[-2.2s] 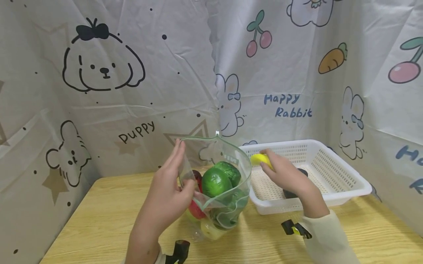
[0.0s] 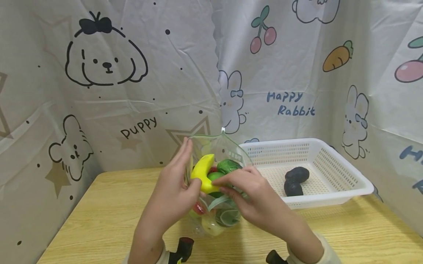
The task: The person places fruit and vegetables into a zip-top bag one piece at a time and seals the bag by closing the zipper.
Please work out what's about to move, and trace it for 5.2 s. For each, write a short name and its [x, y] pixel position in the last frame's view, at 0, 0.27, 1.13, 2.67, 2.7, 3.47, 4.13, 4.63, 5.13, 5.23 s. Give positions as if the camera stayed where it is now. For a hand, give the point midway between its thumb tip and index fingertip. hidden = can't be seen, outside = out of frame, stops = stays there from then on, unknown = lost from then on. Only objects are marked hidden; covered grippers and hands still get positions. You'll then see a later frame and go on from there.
clear zip-top bag: [218, 187] [218, 187] [216, 185] [198, 185] [196, 184] [218, 181] [215, 184] stops
yellow banana: [202, 173] [202, 173] [203, 171] [172, 179] [168, 178] [198, 174] [191, 177] stops
left hand: [191, 158] [189, 158] [189, 157] [164, 145] [163, 145] [187, 153] [176, 149] stops

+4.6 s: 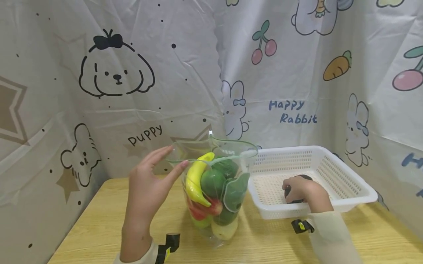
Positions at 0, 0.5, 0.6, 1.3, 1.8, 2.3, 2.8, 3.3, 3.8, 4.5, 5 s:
dark avocado: [291, 194] [289, 193] [288, 193] [285, 150] [267, 131] [233, 144] [233, 146] [227, 148] [228, 160] [235, 165] [235, 165]
right hand: [279, 194] [277, 197] [277, 195] [269, 153] [256, 135] [228, 149] [226, 149] [225, 150] [224, 153] [233, 150] [273, 137]

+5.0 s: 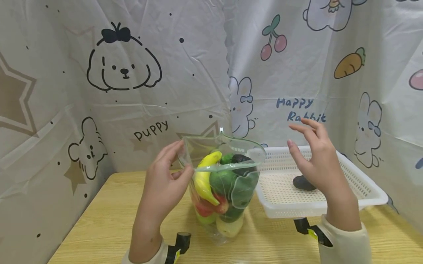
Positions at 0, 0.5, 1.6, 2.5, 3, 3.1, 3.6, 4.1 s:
dark avocado: [305, 183] [305, 183] hidden [296, 192] [297, 192] [297, 190] [296, 154] [286, 126]
right hand: [282, 136] [295, 158] unknown

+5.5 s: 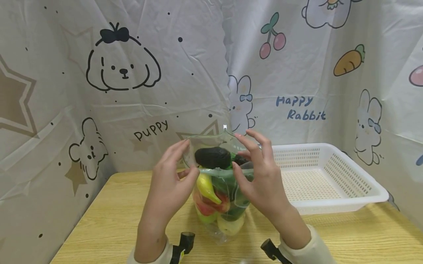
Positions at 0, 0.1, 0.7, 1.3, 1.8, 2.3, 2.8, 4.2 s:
clear zip-top bag: [220, 187] [220, 187] [222, 186] [225, 186] [221, 186] [214, 199] [214, 201] [227, 192]
yellow banana: [204, 183] [204, 183] [204, 183] [211, 181] [203, 184] [205, 213] [206, 217] [230, 190]
dark avocado: [243, 161] [243, 161] [243, 161] [246, 162] [241, 163] [236, 176] [235, 176] hidden
dark avocado: [213, 157] [213, 157] [222, 156] [224, 155] [220, 156] [208, 177] [208, 180] [213, 172]
left hand: [188, 153] [188, 153] [189, 151] [197, 161] [182, 153] [189, 149] [192, 156] [187, 158]
right hand: [230, 150] [229, 150] [214, 174] [239, 167] [234, 186] [252, 203] [254, 197] [262, 157]

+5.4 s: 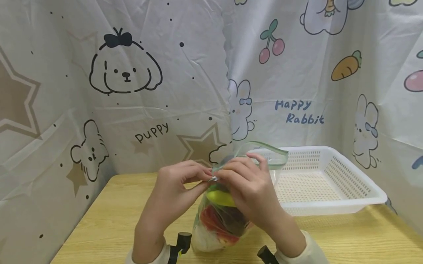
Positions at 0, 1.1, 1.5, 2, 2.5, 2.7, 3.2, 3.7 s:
clear zip-top bag: [226, 202] [217, 200] [216, 201] [211, 199] [201, 185] [202, 185] [211, 193] [217, 195]
yellow banana: [221, 198] [219, 190] [215, 184] [207, 172] [190, 154] [193, 153] [204, 157] [208, 159]
dark avocado: hidden [201, 176] [197, 174] [194, 161] hidden hidden hidden hidden
left hand: [207, 181] [165, 165] [166, 163] [192, 178] [186, 171] [190, 176] [197, 192] [201, 188]
right hand: [214, 173] [263, 148] [245, 151] [230, 159] [217, 183] [220, 196] [233, 220] [231, 203]

